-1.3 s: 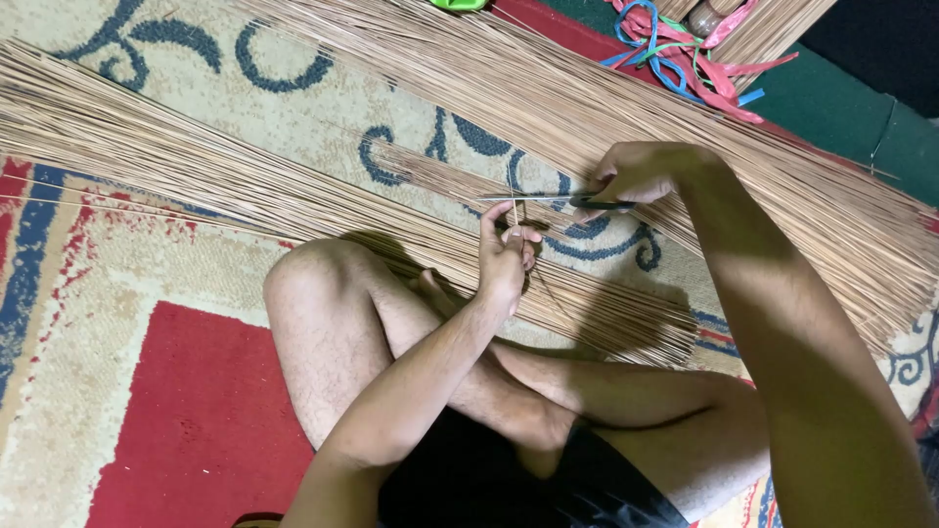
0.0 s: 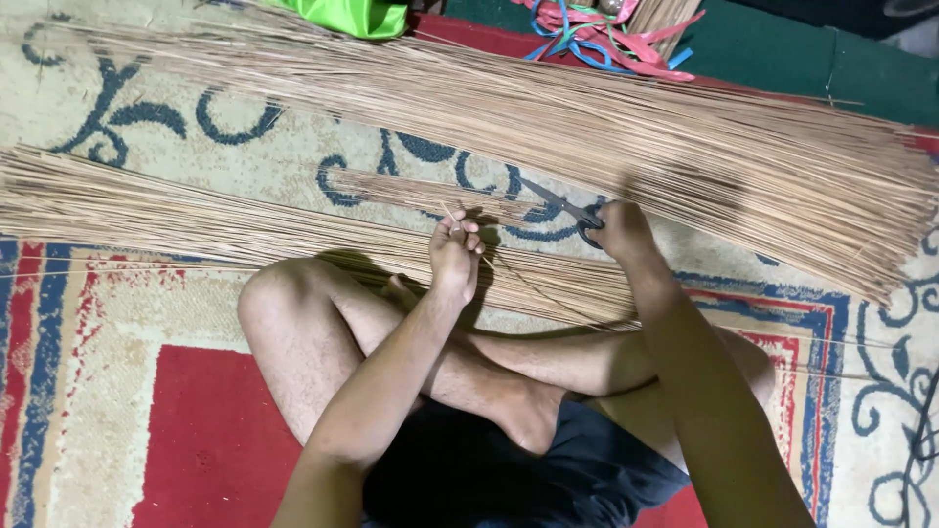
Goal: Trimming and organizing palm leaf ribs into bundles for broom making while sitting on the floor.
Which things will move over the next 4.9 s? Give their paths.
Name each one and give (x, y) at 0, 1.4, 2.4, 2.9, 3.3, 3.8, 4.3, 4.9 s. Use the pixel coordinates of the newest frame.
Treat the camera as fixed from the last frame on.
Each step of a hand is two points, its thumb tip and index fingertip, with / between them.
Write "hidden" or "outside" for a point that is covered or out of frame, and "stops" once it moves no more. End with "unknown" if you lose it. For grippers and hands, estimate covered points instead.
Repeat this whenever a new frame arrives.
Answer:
thin palm leaf rib: (565, 301) (594, 258) (420, 219) (338, 210) stops
left hand: (454, 225)/(457, 212) (456, 231)/(449, 227) (426, 240)/(420, 233) (464, 262)/(467, 259) (458, 254)/(465, 245) (286, 131)/(269, 110) (279, 104)/(273, 104) (428, 183)/(429, 169)
right hand: (590, 235)/(600, 222) (583, 278)/(578, 276) (593, 280)/(588, 278) (560, 277)/(558, 275) (555, 281)/(562, 268) (476, 240)/(480, 225) (432, 207)/(434, 193) (509, 206)/(512, 202)

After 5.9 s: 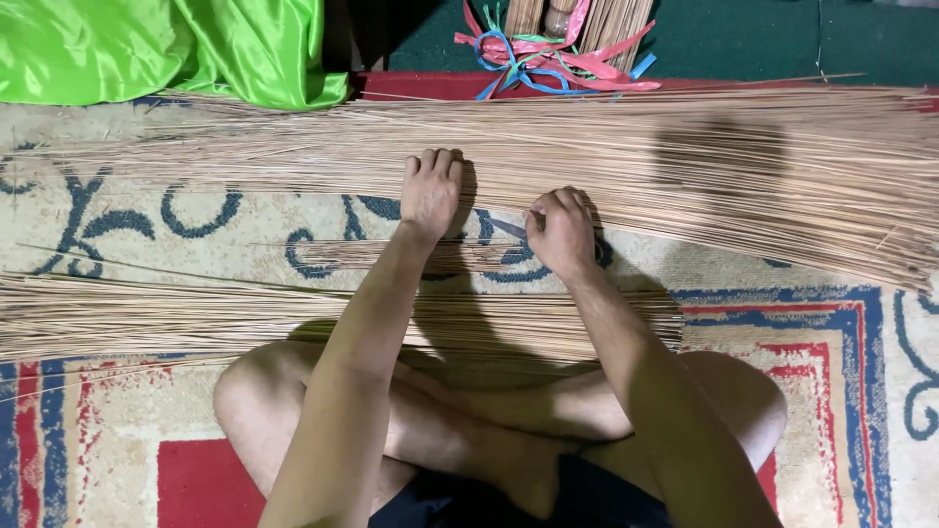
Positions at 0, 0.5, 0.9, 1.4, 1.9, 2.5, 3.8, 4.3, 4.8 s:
thin palm leaf rib: (330, 290) (330, 290) (330, 290) (330, 290) (330, 290) (330, 290) (350, 279) stops
thin palm leaf rib: hidden (504, 217) (504, 260) (497, 295) (495, 302) (475, 300) (395, 277) stops
left hand: (452, 178)/(452, 173) (459, 212)/(461, 201) (437, 269)/(441, 261) (442, 303)/(445, 302) (480, 316)/(486, 314) (431, 306)/(427, 304) (484, 279)/(479, 278) (484, 279)/(481, 277) (477, 283)/(475, 281)
right hand: (532, 218)/(537, 212) (531, 220)/(533, 200) (568, 264)/(568, 258) (563, 296)/(563, 288) (513, 309)/(516, 303) (568, 307)/(568, 299) (656, 292)/(648, 287) (651, 292)/(646, 277) (651, 297)/(652, 280)

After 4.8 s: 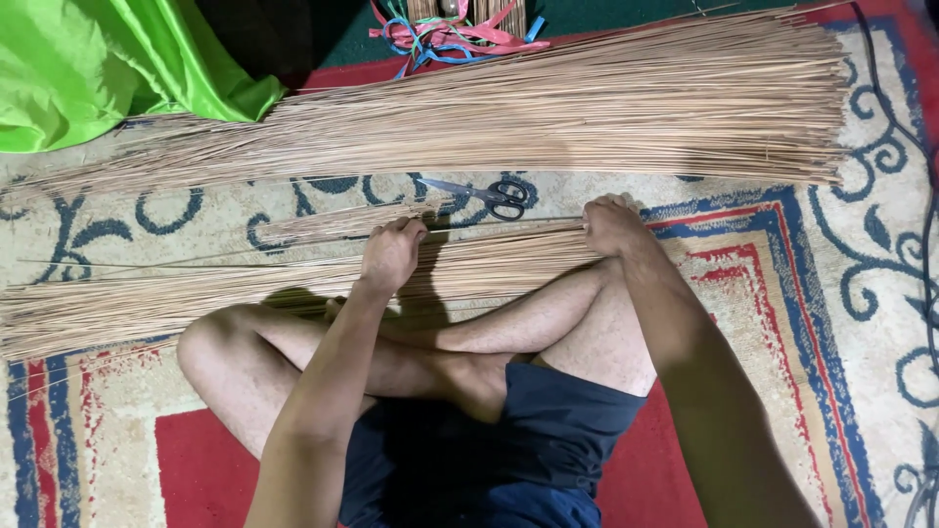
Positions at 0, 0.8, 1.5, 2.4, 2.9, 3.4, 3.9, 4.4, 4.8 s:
thin palm leaf rib: (323, 260) (354, 246) (355, 242) (351, 238) (338, 237) (346, 248) (404, 236) (475, 224) (496, 231)
thin palm leaf rib: (345, 239) (345, 242) (347, 243) (344, 241) (331, 241) (320, 252) (369, 241) (441, 227) (458, 233)
left hand: (421, 235)/(420, 235) (407, 232)/(405, 225) (411, 233)/(414, 228) (409, 233)/(415, 238) (424, 225)/(426, 234) (447, 245)/(452, 246) (402, 243)/(408, 242) (392, 241)/(389, 237) (424, 244)/(430, 244)
right hand: (588, 232)/(589, 220) (598, 193)/(603, 185) (609, 197)/(624, 188) (612, 200)/(628, 191) (610, 197)/(650, 181) (487, 250)/(483, 250) (504, 242)/(500, 234) (525, 232)/(527, 232) (476, 243)/(473, 241)

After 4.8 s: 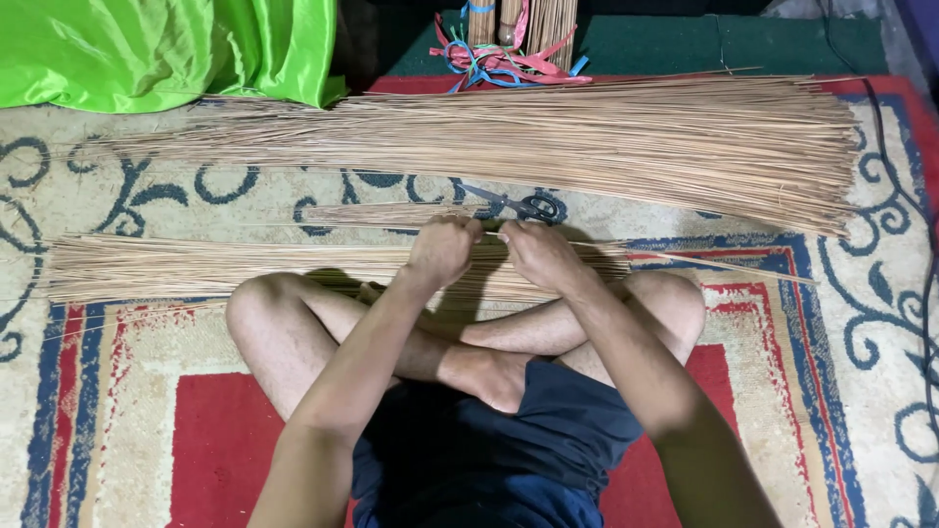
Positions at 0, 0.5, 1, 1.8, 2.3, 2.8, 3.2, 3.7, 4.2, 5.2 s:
black-handled scissors: (516, 204) (516, 204) (516, 204) (516, 204) (516, 204) (515, 211) (507, 184) (467, 168) (440, 166) (439, 171)
thin palm leaf rib: (528, 238) (582, 235) (653, 246) (651, 276) (644, 275) (634, 281) (618, 269) (570, 265) stops
thin palm leaf rib: (496, 233) (538, 230) (609, 243) (602, 261) (596, 263) (586, 269) (569, 258) (528, 254) stops
left hand: (462, 240)/(466, 241) (421, 238)/(427, 237) (457, 247)/(464, 249) (431, 236)/(403, 220) (430, 220)/(437, 205) (433, 220)/(440, 202) (439, 219)/(448, 204) (451, 225)/(460, 211) (458, 221)/(467, 207) (465, 225)/(472, 211)
right hand: (512, 244)/(509, 242) (570, 241)/(567, 239) (541, 243)/(534, 242) (476, 229)/(471, 233) (493, 210)/(497, 222) (541, 231)/(546, 221) (524, 219)/(532, 203) (490, 156)/(506, 162) (460, 171)/(481, 154) (465, 178)/(481, 160)

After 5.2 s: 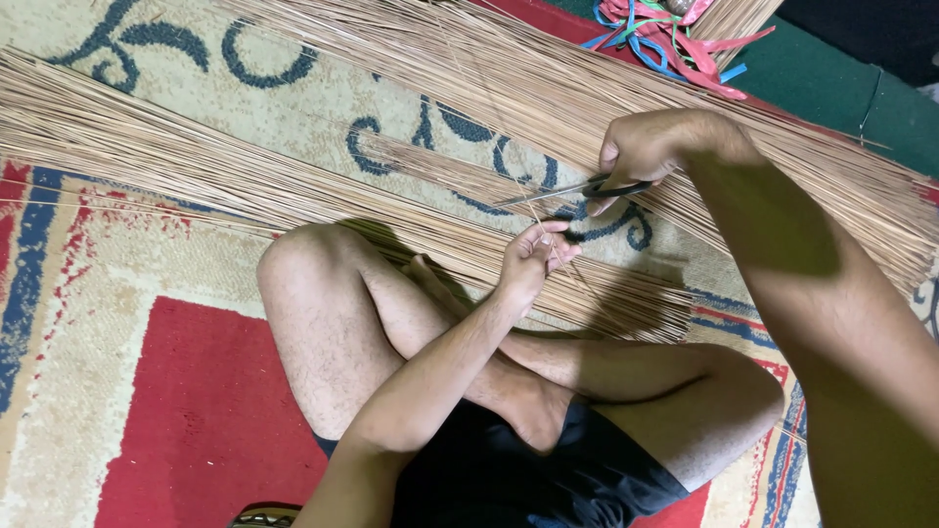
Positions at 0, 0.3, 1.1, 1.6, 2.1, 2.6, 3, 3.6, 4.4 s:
black-handled scissors: (572, 189) (552, 194) (602, 199) (603, 212) stops
thin palm leaf rib: (646, 342) (644, 345) (686, 366) (704, 371) (680, 338) (719, 361) (645, 284) (526, 233) (438, 221)
thin palm leaf rib: (602, 304) (637, 339) (686, 368) (703, 373) (680, 339) (719, 362) (644, 285) (525, 235) (437, 224)
left hand: (545, 235)/(561, 223) (536, 238)/(549, 229) (528, 240)/(541, 231) (511, 227)/(524, 217) (436, 154)/(401, 147) (539, 250)/(541, 241) (458, 212)/(455, 200) (489, 233)/(485, 223) (503, 262)/(515, 251)
right hand: (598, 213)/(627, 199) (578, 214)/(603, 188) (613, 221)/(623, 205) (596, 265)/(589, 257) (620, 299)/(610, 302) (578, 278)/(570, 271) (633, 290)/(625, 285) (608, 282)/(600, 270) (579, 279)/(577, 269)

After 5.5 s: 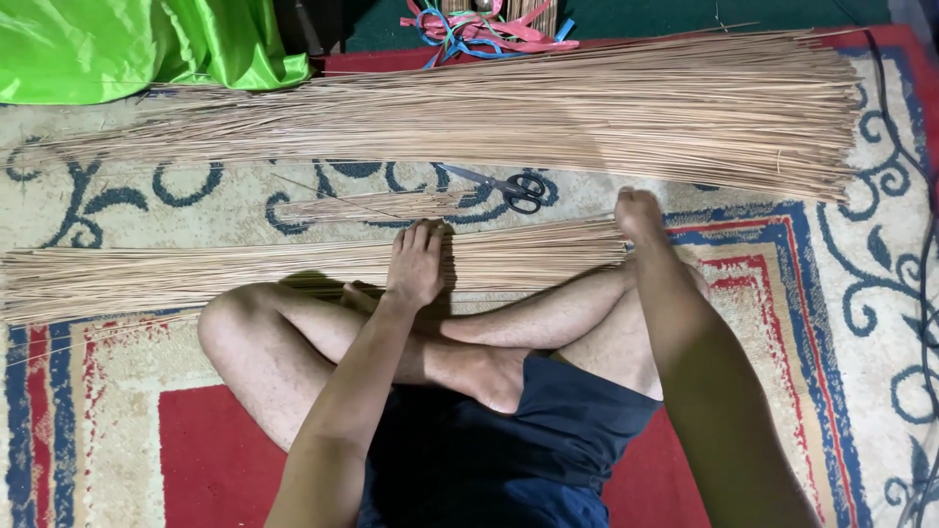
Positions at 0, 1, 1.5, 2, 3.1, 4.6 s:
short thin rib tip: (326, 194) (328, 199) (344, 203) hidden hidden hidden
left hand: (442, 256)/(441, 229) (376, 224)/(379, 220) (391, 208)/(393, 208) (409, 200)/(409, 192) (399, 148)/(399, 149) (369, 225)/(367, 225)
right hand: (623, 190)/(622, 212) (603, 206)/(624, 210) (596, 202)/(611, 205) (481, 190)/(483, 175) (463, 168)/(466, 148) (528, 223)/(527, 219)

